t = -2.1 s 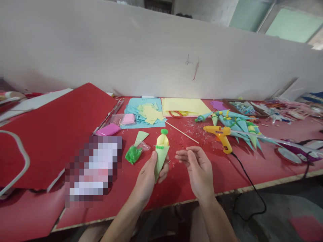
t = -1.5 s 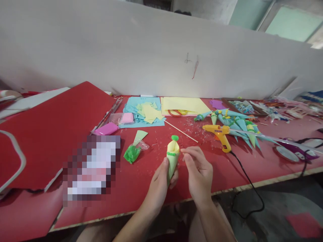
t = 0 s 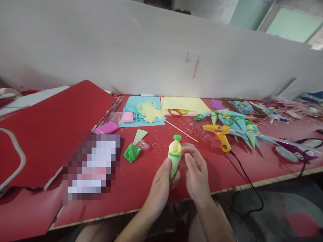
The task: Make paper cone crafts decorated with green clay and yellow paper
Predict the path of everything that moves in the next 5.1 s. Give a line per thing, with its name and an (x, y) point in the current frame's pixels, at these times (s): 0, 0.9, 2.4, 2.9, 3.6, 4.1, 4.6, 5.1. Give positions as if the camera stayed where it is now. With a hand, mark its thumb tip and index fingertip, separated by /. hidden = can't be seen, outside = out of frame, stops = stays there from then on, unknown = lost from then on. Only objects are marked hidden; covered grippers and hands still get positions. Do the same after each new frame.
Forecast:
green paper cone with yellow and green clay top: (175, 157) (168, 156) (168, 156) (168, 156) (167, 157) (163, 153) (159, 148) (162, 146)
clear plastic bag of green clay: (134, 152) (139, 148) (164, 168) (146, 149) (134, 144) stops
left hand: (170, 157)/(175, 178) (143, 149)/(137, 139) (162, 168)/(176, 158) (150, 150)/(151, 137) (166, 160)/(168, 150) (160, 160)/(161, 157) (159, 152)/(165, 170) (167, 155)/(167, 149)
right hand: (185, 154)/(181, 152) (185, 155)/(181, 158) (168, 167)/(164, 167) (182, 152)/(179, 150) (183, 151)/(178, 151) (183, 150)/(182, 160) (181, 151)/(179, 149) (173, 155)/(170, 151)

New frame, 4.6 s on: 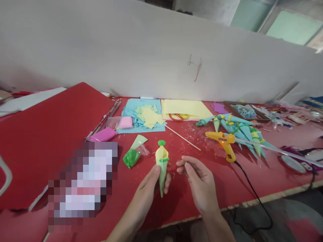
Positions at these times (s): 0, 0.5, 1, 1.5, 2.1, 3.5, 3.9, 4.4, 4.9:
green paper cone with yellow and green clay top: (162, 163) (165, 161) (165, 162) (165, 163) (153, 160) (127, 147) (136, 151) (162, 167) (176, 174)
left hand: (161, 165)/(167, 187) (170, 169)/(169, 160) (170, 169)/(170, 162) (171, 170)/(171, 159) (160, 165)/(163, 163) (136, 157)/(131, 152) (143, 157)/(141, 156) (167, 164)/(169, 175) (174, 169)/(183, 177)
right hand: (186, 165)/(183, 161) (176, 169)/(174, 164) (174, 168)/(171, 167) (174, 167)/(171, 167) (180, 145)/(178, 146) (176, 160)/(175, 159) (177, 163)/(174, 162) (183, 165)/(179, 160) (187, 168)/(184, 165)

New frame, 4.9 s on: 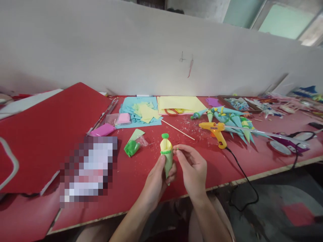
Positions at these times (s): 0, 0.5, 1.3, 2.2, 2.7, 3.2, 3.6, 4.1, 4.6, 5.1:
clear plastic bag of green clay: (134, 147) (134, 147) (134, 147) (139, 146) (158, 155) (159, 160) (162, 160) (154, 157) (144, 151) (138, 156)
left hand: (166, 153)/(175, 161) (168, 155)/(173, 165) (167, 156)/(172, 170) (143, 147)/(138, 135) (160, 155)/(161, 141) (161, 160)/(161, 142) (158, 159)/(164, 145) (154, 154)/(155, 141) (145, 150)/(143, 136) (168, 161)/(165, 148)
right hand: (178, 152)/(175, 149) (174, 154)/(170, 152) (175, 153)/(172, 153) (184, 149)/(178, 150) (173, 153)/(167, 148) (165, 161)/(156, 157) (161, 162)/(154, 158) (176, 147)/(172, 150) (179, 147)/(175, 147) (180, 146)/(176, 148)

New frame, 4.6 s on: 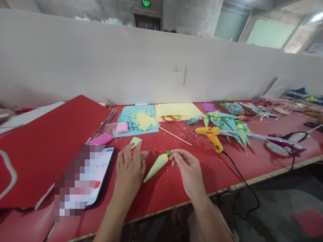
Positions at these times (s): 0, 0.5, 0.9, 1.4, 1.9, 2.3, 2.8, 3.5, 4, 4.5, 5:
green paper cone with yellow and green clay top: (158, 165) (164, 164) (163, 163) (158, 158) (156, 157) (153, 157) (155, 159) (156, 158) (159, 157) stops
clear plastic bag of green clay: (141, 158) (135, 163) stops
left hand: (143, 158)/(141, 144) (166, 168)/(163, 155) (161, 167)/(156, 150) (155, 162)/(152, 151) unknown
right hand: (175, 153)/(172, 153) (176, 152)/(173, 154) (177, 152)/(176, 152) (185, 148)/(183, 145) (181, 149)/(178, 148) (179, 151)/(180, 152) (173, 155)/(171, 156) (178, 152)/(173, 148) (176, 153)/(171, 150) (173, 156)/(168, 154) (170, 158)/(165, 157)

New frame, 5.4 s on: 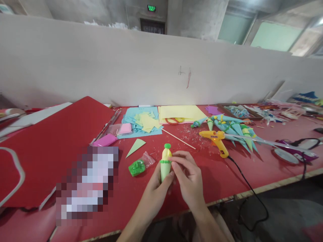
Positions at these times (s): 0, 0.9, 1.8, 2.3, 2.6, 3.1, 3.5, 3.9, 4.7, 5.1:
green paper cone with yellow and green clay top: (166, 164) (165, 163) (164, 155) stops
clear plastic bag of green clay: (139, 167) (139, 167) (139, 167) (139, 161) (146, 160) (153, 166) (156, 168) (159, 168) (154, 166) (154, 165)
left hand: (175, 171)/(174, 165) (172, 170)/(173, 165) (127, 160)/(117, 147) (144, 164)/(136, 152) (148, 163)/(145, 157) (150, 169)/(155, 156) (155, 170)/(160, 155) (157, 171)/(164, 156) (155, 170)/(156, 154) (155, 170)/(157, 154)
right hand: (174, 162)/(168, 159) (175, 158)/(171, 159) (175, 157)/(172, 156) (173, 158)/(170, 158) (168, 161)/(164, 161) (165, 166)/(157, 167) (157, 168)/(155, 168) (162, 167)/(157, 165) (170, 157)/(167, 159) (170, 158)/(170, 158)

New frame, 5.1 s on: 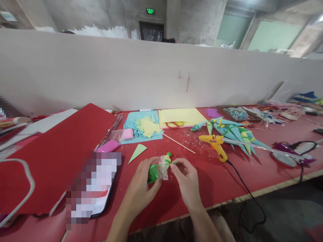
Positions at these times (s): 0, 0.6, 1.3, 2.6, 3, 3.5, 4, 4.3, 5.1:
green paper cone with yellow and green clay top: (166, 162) (166, 162) (166, 162) (166, 162) (167, 164) (160, 161) (169, 170) stops
clear plastic bag of green clay: (156, 171) (157, 174) (157, 176) (141, 164) stops
left hand: (157, 175)/(159, 160) (157, 178)/(161, 163) (158, 180)/(160, 165) (162, 170)/(159, 161) (161, 171)/(160, 169) (164, 165)/(166, 170) (174, 175)/(177, 179) (173, 177)/(177, 175) (170, 177)/(173, 173)
right hand: (171, 164)/(172, 164) (166, 171)/(164, 166) (168, 168)/(168, 170) (180, 160)/(178, 160) (180, 160)/(177, 158) (179, 161)/(177, 157) (174, 170)/(170, 168) (174, 169)/(169, 166) (178, 167)/(176, 163)

